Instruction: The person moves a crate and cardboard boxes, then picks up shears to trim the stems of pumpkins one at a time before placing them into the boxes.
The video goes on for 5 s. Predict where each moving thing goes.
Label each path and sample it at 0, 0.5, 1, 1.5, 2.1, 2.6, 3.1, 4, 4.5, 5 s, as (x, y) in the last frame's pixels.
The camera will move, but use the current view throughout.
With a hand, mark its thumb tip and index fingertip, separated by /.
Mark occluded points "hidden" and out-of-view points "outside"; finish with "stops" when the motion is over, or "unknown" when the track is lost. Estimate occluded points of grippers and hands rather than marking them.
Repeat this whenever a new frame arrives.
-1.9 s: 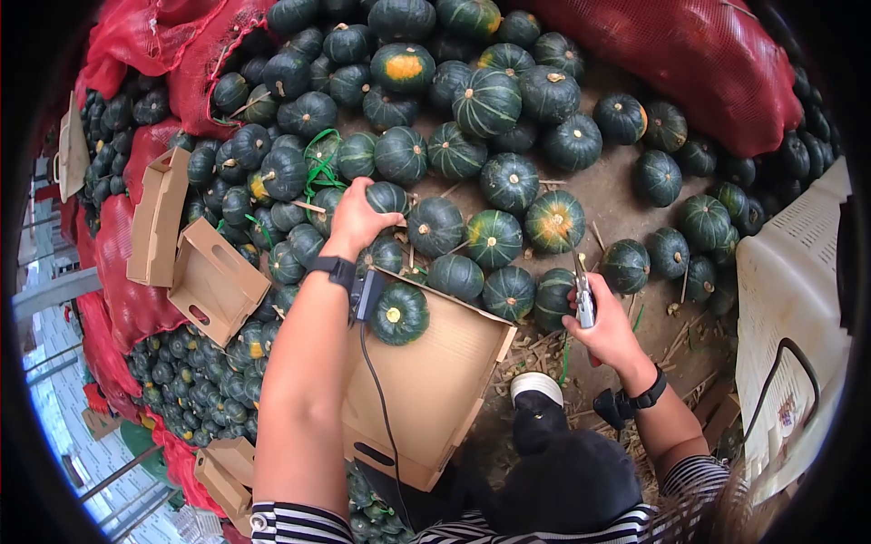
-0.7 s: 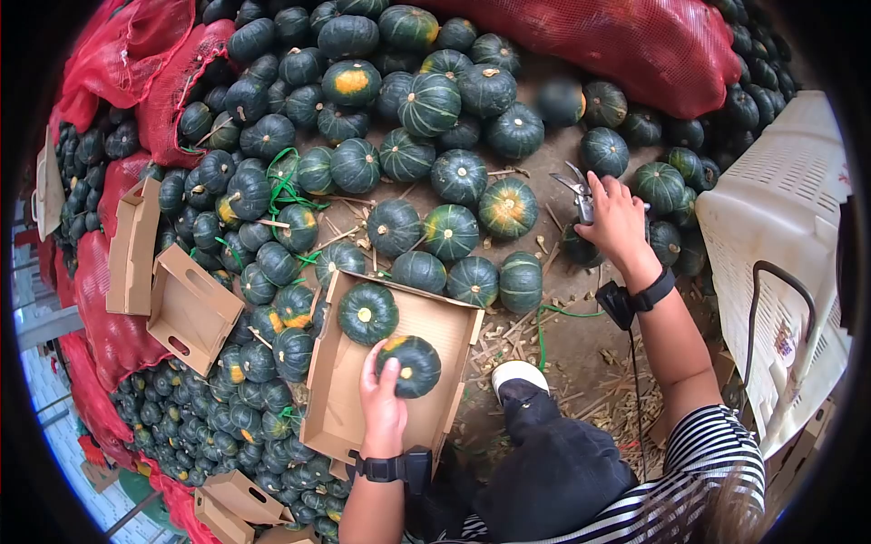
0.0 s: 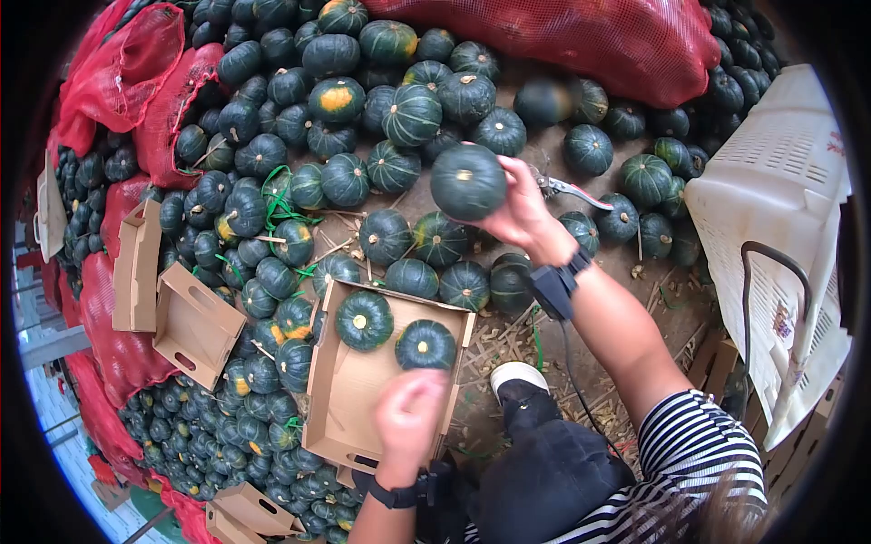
pruning shears: (558, 186) (558, 186) (558, 186) (558, 186) (558, 186) (558, 186) (558, 186) (551, 205) (570, 324) (511, 434)
round dark green pumpkin: (468, 181) (363, 405) (366, 377) stops
green pumpkin with orange spot: (542, 102) (535, 104) (535, 173) (401, 437) (313, 321) (474, 98) stops
striped green pumpkin: hidden hidden hidden hidden (511, 199) (420, 383) (409, 409) (427, 471) (378, 417) (434, 410)
green pumpkin with yellow side: hidden hidden hidden hidden hidden (622, 116) (608, 161) (491, 435) (435, 390) (480, 434)
left hand: (439, 390)/(434, 374) (357, 404)/(340, 384) (380, 387)/(359, 361) (358, 453)/(383, 400) (276, 414)/(301, 339) (380, 395)/(399, 346) (361, 425)/(410, 375) (370, 469)/(437, 442) (341, 411)/(381, 380) (377, 391)/(444, 372)
right hand: (492, 158)/(462, 148) (534, 134)/(528, 100) (561, 156)/(544, 142) (441, 156)/(448, 115) (549, 191)/(496, 182) (613, 125)/(632, 104) (656, 159)/(613, 124) (549, 221)/(579, 194) (577, 330)/(565, 284) (558, 403)/(550, 393)

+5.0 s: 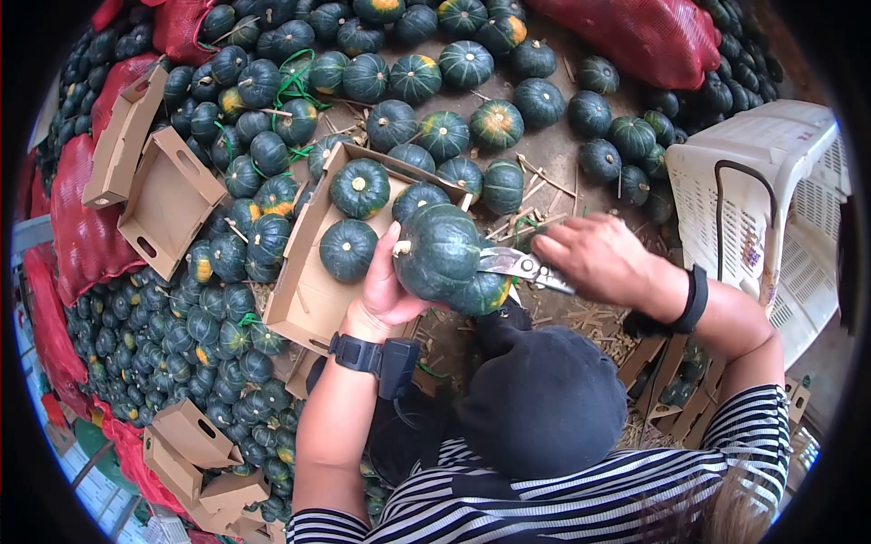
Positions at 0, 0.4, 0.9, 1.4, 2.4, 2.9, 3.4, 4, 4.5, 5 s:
pruning shears: (525, 268) (573, 237) (448, 229) (235, 415) (509, 93) (481, 170) (417, 211) (410, 205) (262, 291) (412, 104)
striped green pumpkin: (438, 253) (391, 291) (284, 480) hidden hidden hidden hidden hidden hidden hidden
green pumpkin with yellow side: (483, 286) (448, 288) (287, 456) (244, 437) (276, 452) hidden hidden hidden hidden hidden
striped green pumpkin: hidden hidden hidden hidden (211, 366) (214, 354) (191, 372) (172, 313) (220, 319) (226, 452)
left hand: (386, 218)/(452, 217) (328, 274)/(395, 246) (274, 502)/(275, 470) (236, 457)/(234, 430) (263, 462)/(262, 442) (241, 334)/(222, 335) (201, 360)/(213, 337) (181, 301)/(201, 261) (286, 317)/(202, 254) (266, 439)/(241, 434)
right hand: (560, 263)/(554, 248) (555, 263)/(555, 212) (471, 234)/(415, 178) (276, 375)/(229, 373) (501, 120)/(488, 74) (489, 201)/(464, 131) (444, 232)/(406, 164) (440, 227)/(415, 184) (335, 259)/(291, 245) (420, 134)/(424, 109)

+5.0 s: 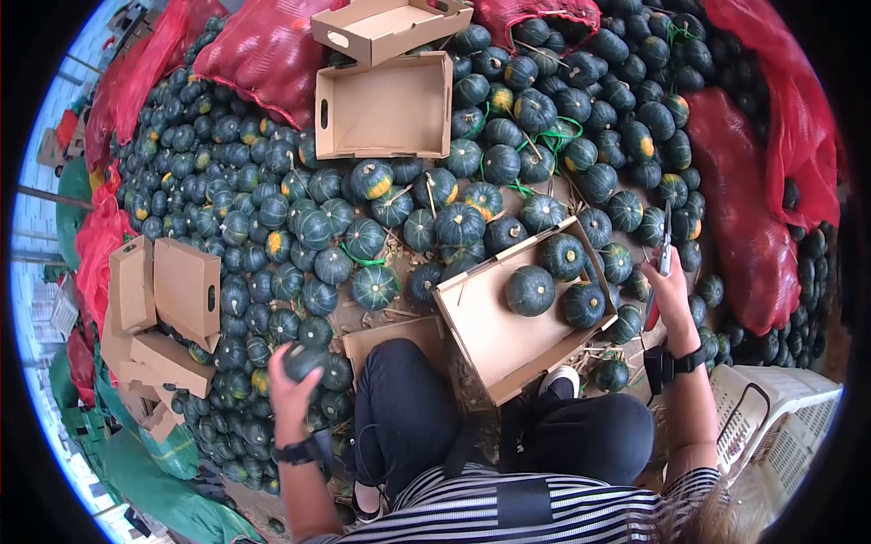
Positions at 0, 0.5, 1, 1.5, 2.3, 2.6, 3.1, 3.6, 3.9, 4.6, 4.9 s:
pruning shears: (664, 254) (606, 267) (457, 291) (659, 321) (647, 332) (646, 338) (657, 337) (660, 336) (656, 334) (668, 346) (659, 351)
cardboard tray box with side flaps: (524, 310) (520, 313) (287, 409) (293, 422) stops
round green pumpkin: (561, 257) (562, 262) (279, 360) hidden hidden hidden hidden hidden hidden hidden hidden
green pumpkin with yellow patch: (582, 305) (578, 312) (330, 386) hidden hidden hidden hidden hidden hidden hidden hidden
round dark green pumpkin: (529, 290) (526, 293) (293, 414) hidden hidden hidden hidden hidden hidden hidden hidden
green pumpkin with yellow streak: hidden hidden hidden (588, 265) (594, 270) (581, 275) (579, 294) (231, 377) hidden hidden hidden
round green pumpkin: hidden hidden hidden (602, 301) (602, 301) (602, 301) (602, 301) (602, 301) (602, 301) (614, 305) (610, 317)
left hand: (320, 372)/(290, 347) (457, 348)/(454, 331) (264, 471)/(262, 446) (241, 381)/(226, 371) (592, 283)/(600, 252) (578, 252)/(590, 266) (565, 269)/(583, 266) (212, 352)/(222, 355) (558, 309)/(573, 283) (615, 318)/(634, 298) (616, 286)/(630, 293)
right hand: (644, 267)/(654, 255) (592, 281)/(596, 264) (468, 320)/(456, 284) (645, 319)/(656, 311) (633, 334)/(647, 325) (632, 336)/(644, 329) (641, 337)/(654, 326) (646, 334)/(658, 324) (641, 334)/(654, 322) (652, 344)/(666, 332) (648, 351)/(658, 336)

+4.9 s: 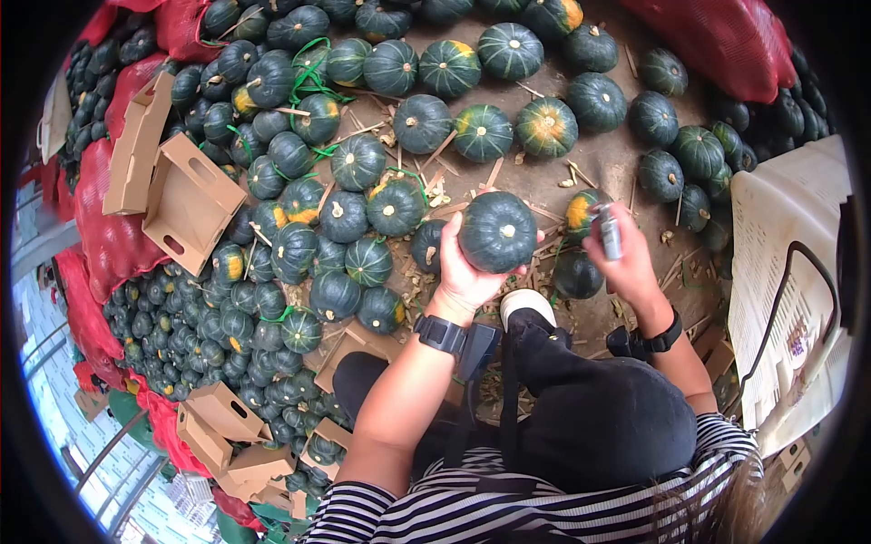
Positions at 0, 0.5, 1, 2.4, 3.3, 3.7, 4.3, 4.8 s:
pruning shears: (608, 234) (604, 230) (573, 254) (524, 286) (530, 226) (554, 135) hidden hidden
round green pumpkin: (497, 231) (287, 425) hidden hidden hidden hidden hidden hidden
dark pumpkin with pale stem: (431, 246) (431, 246) (431, 246) (398, 314) (337, 370) (306, 489) hidden hidden
left hand: (453, 206)/(496, 187) (270, 418)/(267, 410) (355, 289)/(303, 287) (347, 309)/(388, 270) (298, 382)/(305, 348) (296, 503)/(298, 488) (171, 338)/(175, 322) (294, 25)/(277, 11)
right hand: (587, 245)/(594, 211) (577, 248)/(591, 202) (548, 273)/(557, 224) (520, 296)/(509, 263) (509, 254)/(505, 209) (516, 178)/(508, 94) unknown

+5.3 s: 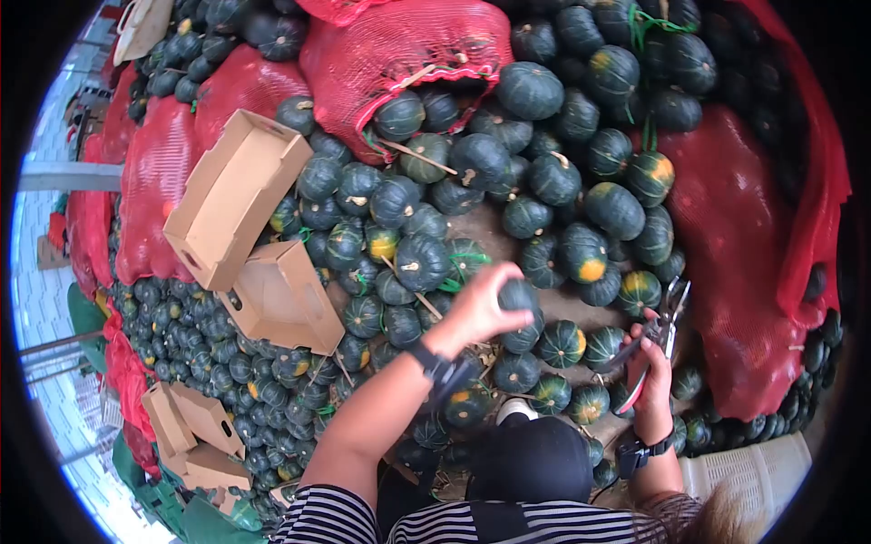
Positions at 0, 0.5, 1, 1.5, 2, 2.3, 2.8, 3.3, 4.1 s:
pruning shears: (659, 333) (625, 335) (491, 347) (525, 323) (602, 321) (621, 332) (515, 338) (542, 331) (601, 277)
dark green pumpkin: (517, 313) (434, 304) hidden hidden hidden hidden hidden hidden hidden
dark green pumpkin: hidden (431, 239) (446, 330) (331, 400) hidden hidden hidden hidden hidden
green pumpkin with long stem: (425, 156) (425, 156) (425, 156) (425, 156) (425, 156) (434, 152) (429, 302) (263, 457) hidden
left hand: (526, 321)/(523, 281) (441, 252)/(426, 216) (429, 312)/(438, 302) (303, 406)/(325, 384) (276, 337)/(272, 321) (432, 186)/(435, 135) (382, 297)/(431, 272) (250, 456)/(259, 447) (446, 107)/(450, 99)
right hand: (647, 340)/(647, 312) (606, 342)/(611, 313) (520, 347)/(497, 323) (502, 346)/(508, 311) (581, 331)/(595, 303) (597, 343)/(614, 315) (515, 351)/(514, 318) (526, 348)/(537, 305) (589, 287)/(616, 257)

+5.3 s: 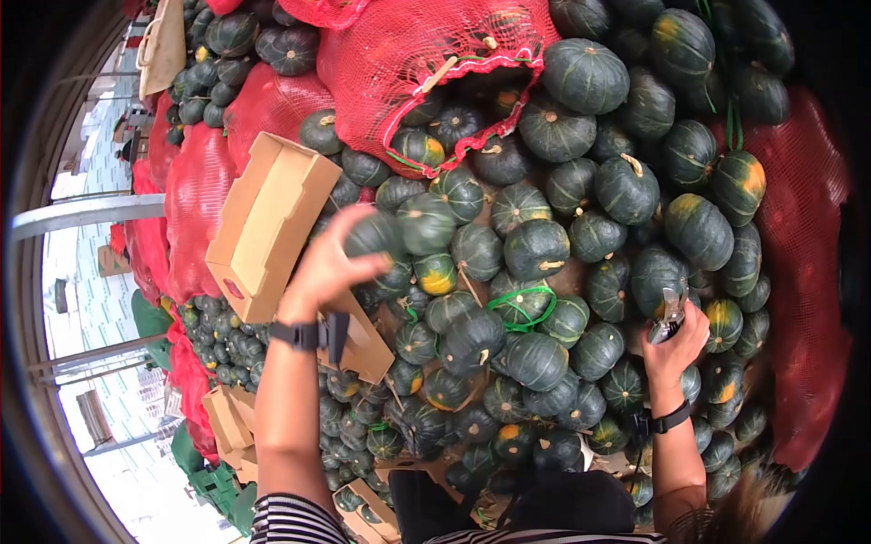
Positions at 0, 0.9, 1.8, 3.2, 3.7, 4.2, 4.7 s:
pruning shears: (668, 320) (670, 314) (471, 410) (613, 342) stops
empty cardboard tray box: (272, 226) (272, 226) (272, 226) (275, 246) (229, 441) (284, 503) hidden
empty cardboard tray box: (358, 340) (358, 340) (358, 340) (358, 340) (358, 340) (267, 394) (239, 471)
green pumpkin with yellow patch: hidden (391, 236) (425, 396) hidden hidden hidden hidden
left hand: (390, 271)/(379, 215) (403, 242)/(374, 216) (400, 389)/(409, 369) (312, 303)/(300, 296) (229, 471)/(238, 460) (312, 404)/(302, 390) (264, 481)/(258, 471)
right hand: (657, 324)/(688, 297) (658, 318)/(690, 297) (496, 423)/(479, 404) (594, 351)/(627, 322) stops

